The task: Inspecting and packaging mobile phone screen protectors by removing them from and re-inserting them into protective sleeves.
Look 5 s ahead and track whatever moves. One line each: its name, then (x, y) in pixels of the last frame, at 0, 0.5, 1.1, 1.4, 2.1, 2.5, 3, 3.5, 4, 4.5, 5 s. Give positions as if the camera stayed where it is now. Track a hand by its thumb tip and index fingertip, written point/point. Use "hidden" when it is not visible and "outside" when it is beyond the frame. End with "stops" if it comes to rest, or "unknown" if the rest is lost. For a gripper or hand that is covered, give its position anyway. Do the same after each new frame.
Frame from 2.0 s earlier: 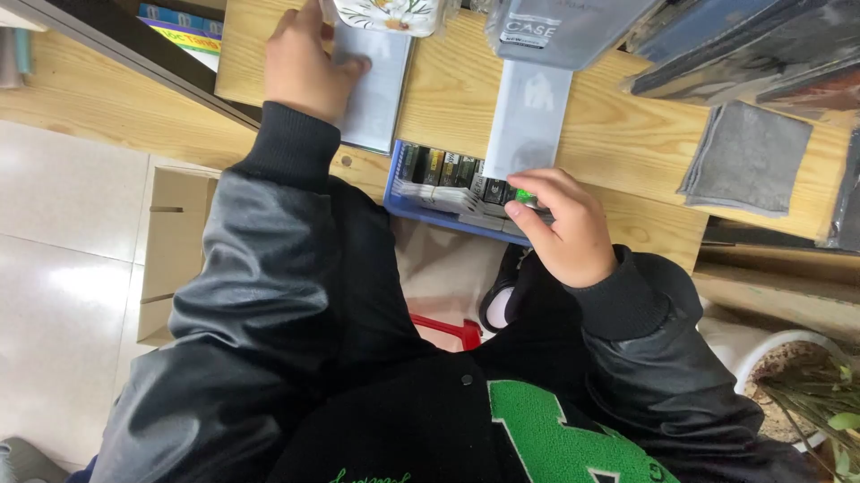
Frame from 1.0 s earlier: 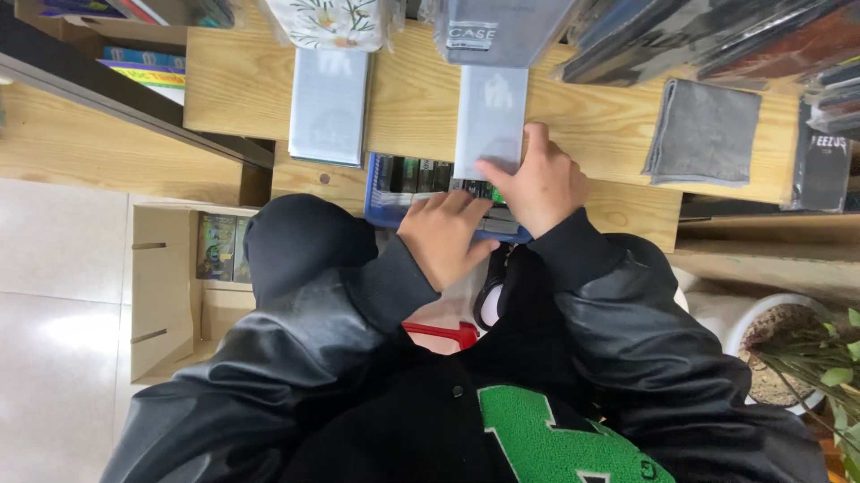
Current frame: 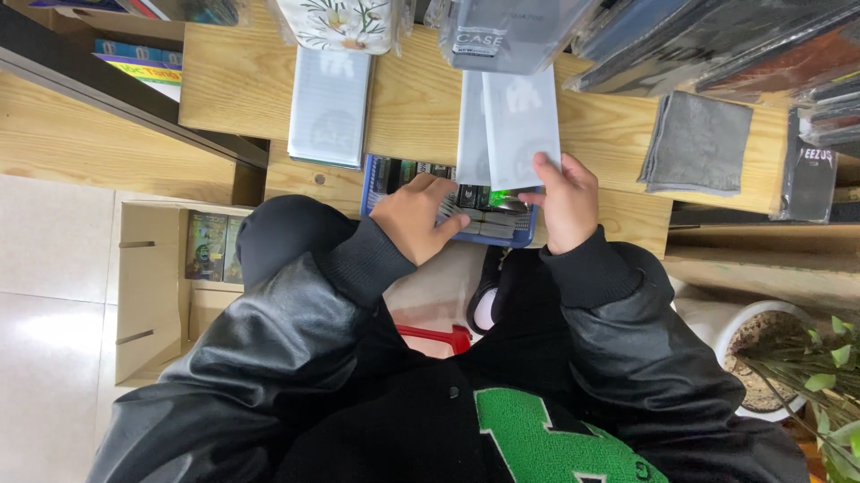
white translucent protective sleeve: (521, 126) (525, 124) (441, 212) (453, 217) (452, 210) (459, 218) (464, 252) (484, 291) (468, 287) (455, 247) (425, 207)
black glass screen protector with gorilla logo: hidden hidden hidden hidden (462, 122) (469, 125) (505, 161) (551, 204) (537, 216) (473, 243) (436, 201)
left hand: (464, 217)/(454, 189) (467, 219)/(457, 187) (409, 155)/(472, 127) (416, 159)/(504, 174) (412, 169)/(490, 184) (426, 175)/(497, 183) (472, 237)/(521, 221) (480, 289)/(537, 275) (473, 215)/(539, 258) (448, 178)/(520, 222) (384, 150)/(469, 165)
right hand: (539, 154)/(534, 155) (542, 153)/(537, 152) (441, 281)/(443, 293) (442, 275)/(446, 291) (453, 267)/(443, 268) (454, 264)/(435, 248) (548, 210)/(504, 172) (637, 170)/(569, 134) (639, 159)/(569, 136) (557, 190)/(502, 148) (454, 343)/(415, 285)

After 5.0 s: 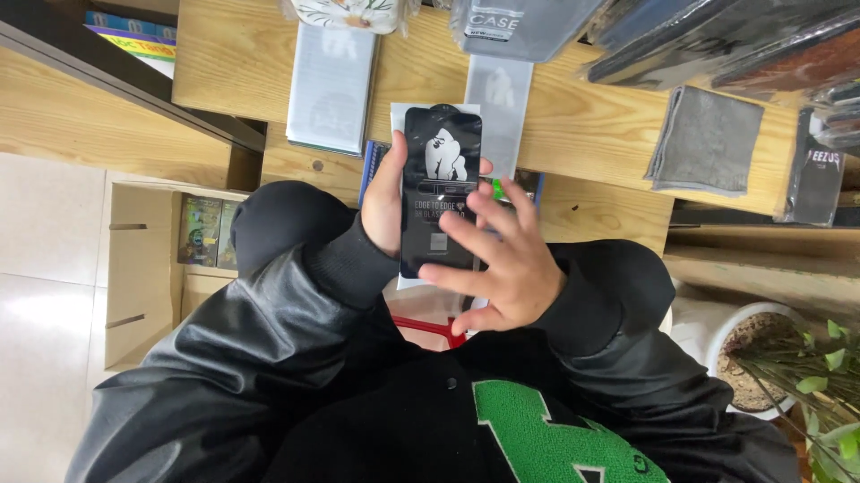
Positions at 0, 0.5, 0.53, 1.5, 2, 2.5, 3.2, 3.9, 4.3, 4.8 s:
white translucent protective sleeve: (430, 199) (443, 205) (445, 206) (451, 241) (444, 213) (447, 230) (458, 247) (444, 220) (459, 242) (459, 245)
black glass screen protector with gorilla logo: (441, 193) (449, 202) (450, 205) (463, 240) (447, 209) (455, 223) (465, 243) (452, 218) (463, 238) (467, 243)
left hand: (389, 138)/(476, 157) (412, 130)/(484, 152) (414, 130)/(487, 154) (456, 178)/(510, 221) (415, 152)/(469, 124) (452, 139)/(504, 152) (460, 177)/(505, 218) (435, 125)/(481, 139) (457, 163)/(499, 167) (470, 185)/(503, 175)
right hand: (456, 339)/(418, 280) (450, 322)/(414, 259) (451, 317)/(417, 254) (509, 234)/(507, 143) (443, 357)/(402, 295) (458, 296)/(425, 226) (499, 233)/(494, 145) (446, 314)/(410, 248) (479, 262)/(453, 180) (496, 231)/(490, 146)

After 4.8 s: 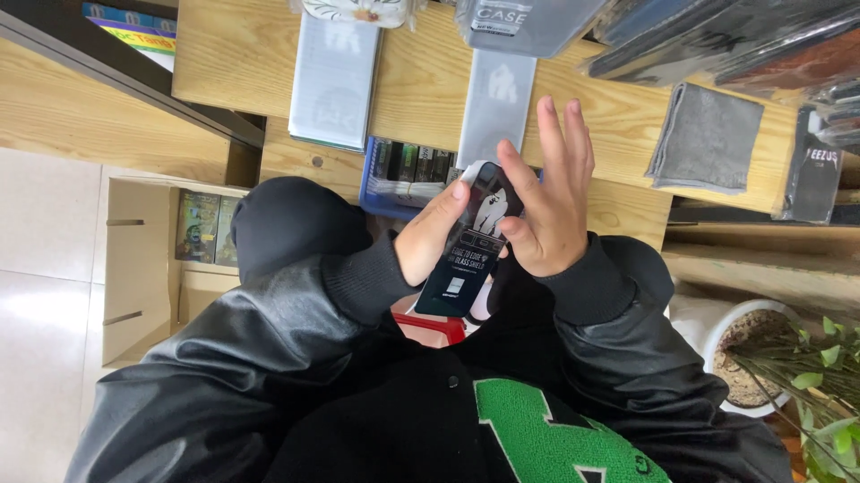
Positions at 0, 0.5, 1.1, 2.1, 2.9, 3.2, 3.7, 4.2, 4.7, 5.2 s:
white translucent protective sleeve: (462, 241) (454, 217) (431, 197) (455, 246) (457, 217) (451, 206) (418, 173) (395, 161) (409, 186) (406, 181)
black glass screen protector with gorilla logo: (470, 240) (462, 215) (440, 184) (471, 241) (467, 213) (461, 206) (424, 170) (400, 154) (430, 162) (402, 155)
left hand: (474, 181)/(507, 172) (439, 135)/(503, 176) (396, 114)/(469, 128) (470, 193)/(514, 177) (432, 157)/(504, 165) (425, 135)/(468, 146) (374, 117)/(464, 127) (341, 103)/(380, 71) (373, 111)/(396, 74) (331, 102)/(384, 74)
right hand: (501, 228)/(496, 142) (513, 212)/(518, 123) (440, 331)/(404, 262) (511, 229)/(505, 146) (522, 217)/(521, 127) (501, 239)/(506, 133) (490, 285)/(465, 188) (489, 326)/(446, 248) (478, 321)/(441, 248) (501, 296)/(472, 219)

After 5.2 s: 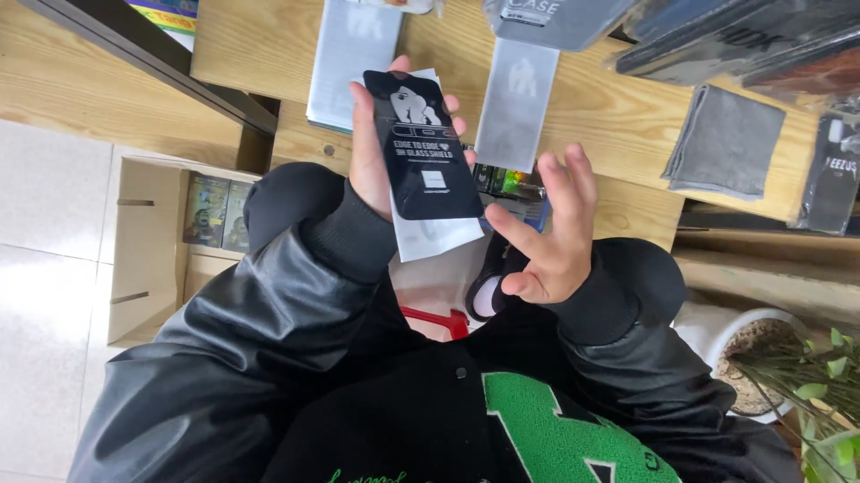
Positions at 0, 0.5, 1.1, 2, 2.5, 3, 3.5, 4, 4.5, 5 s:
white translucent protective sleeve: (425, 172) (436, 184) (460, 203) (491, 180) (455, 165) (461, 165) (470, 181) (471, 185) (485, 174) (490, 188)
black glass screen protector with gorilla logo: (422, 145) (453, 161) (484, 187) (511, 195) (564, 188) (575, 187) stops
left hand: (354, 88)/(408, 62) (409, 102)/(430, 79) (490, 172)/(490, 113) (523, 243)/(514, 118) (451, 107)/(468, 126) (468, 147)/(458, 167) (482, 144)/(474, 152) (485, 148)/(478, 156) (490, 171)/(484, 175) (482, 182)/(504, 167)
right hand: (516, 291)/(491, 212) (503, 319)/(471, 243) (517, 293)/(474, 223) (509, 206)/(512, 133) (622, 175)/(539, 161) (639, 166)/(568, 156) (651, 165)/(562, 165) (630, 180)/(546, 161) (623, 201)/(610, 107) (628, 198)/(633, 106)

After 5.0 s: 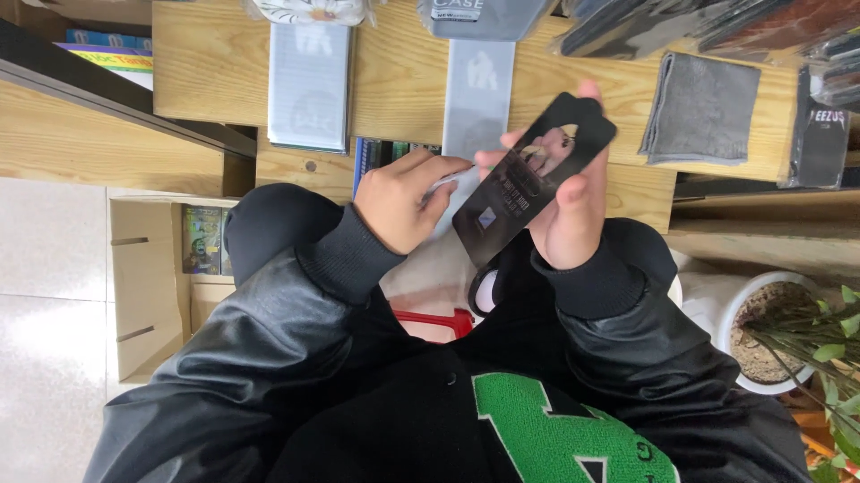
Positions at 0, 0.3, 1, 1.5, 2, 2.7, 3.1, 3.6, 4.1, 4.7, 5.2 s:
white translucent protective sleeve: (453, 188) (445, 189) (436, 175) (445, 181) (456, 191) (444, 214) (452, 216) (455, 217) (441, 190) (422, 193) (450, 200)
black glass screen protector with gorilla logo: (533, 180) (526, 183) (587, 157) (560, 144) (528, 156) (461, 162) hidden hidden hidden hidden hidden
left hand: (444, 183)/(464, 166) (446, 171)/(449, 165) (449, 166)/(451, 161) (451, 175)/(462, 166) (460, 184)/(470, 169) (453, 164)/(453, 185) (464, 162)/(463, 173) (478, 190)/(474, 180) (427, 139)/(432, 151) (362, 99)/(397, 110) (435, 139)/(445, 162)
right hand: (578, 185)/(582, 88) (486, 210)/(597, 118) (642, 179)/(687, 92) (620, 133)/(617, 94) (545, 151)/(602, 104) (456, 199)/(472, 141) (468, 194)/(479, 161) (476, 188)/(487, 166) (430, 235)/(426, 232) (423, 264)/(431, 281) (429, 226)/(418, 216)

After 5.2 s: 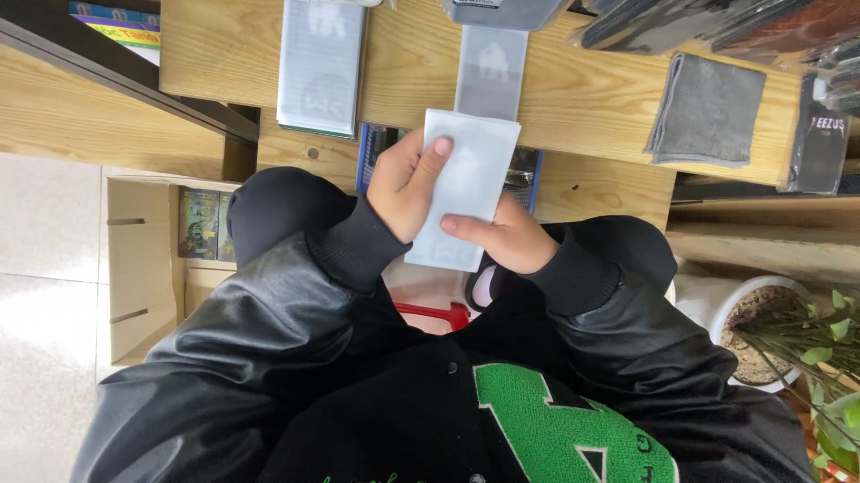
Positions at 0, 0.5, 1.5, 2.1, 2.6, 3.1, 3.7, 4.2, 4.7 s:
white translucent protective sleeve: (461, 189) (477, 217) (499, 197) (467, 230) (487, 191) (466, 154) (472, 189) (448, 146) (467, 188)
left hand: (450, 127)/(457, 151) (477, 166)/(479, 178) (502, 226)/(484, 237) (460, 151)/(466, 182) (473, 200)/(515, 180) (444, 146)/(491, 156) (479, 184)/(502, 150) (442, 145)/(488, 147) (473, 189)/(489, 132)
right hand: (438, 214)/(427, 205) (491, 167)/(498, 196) (556, 131)/(554, 165) (501, 162)/(502, 196) (570, 134)/(558, 116) (433, 241)/(413, 221) (471, 192)/(490, 121) (425, 266)/(406, 229) (463, 214)/(472, 140)

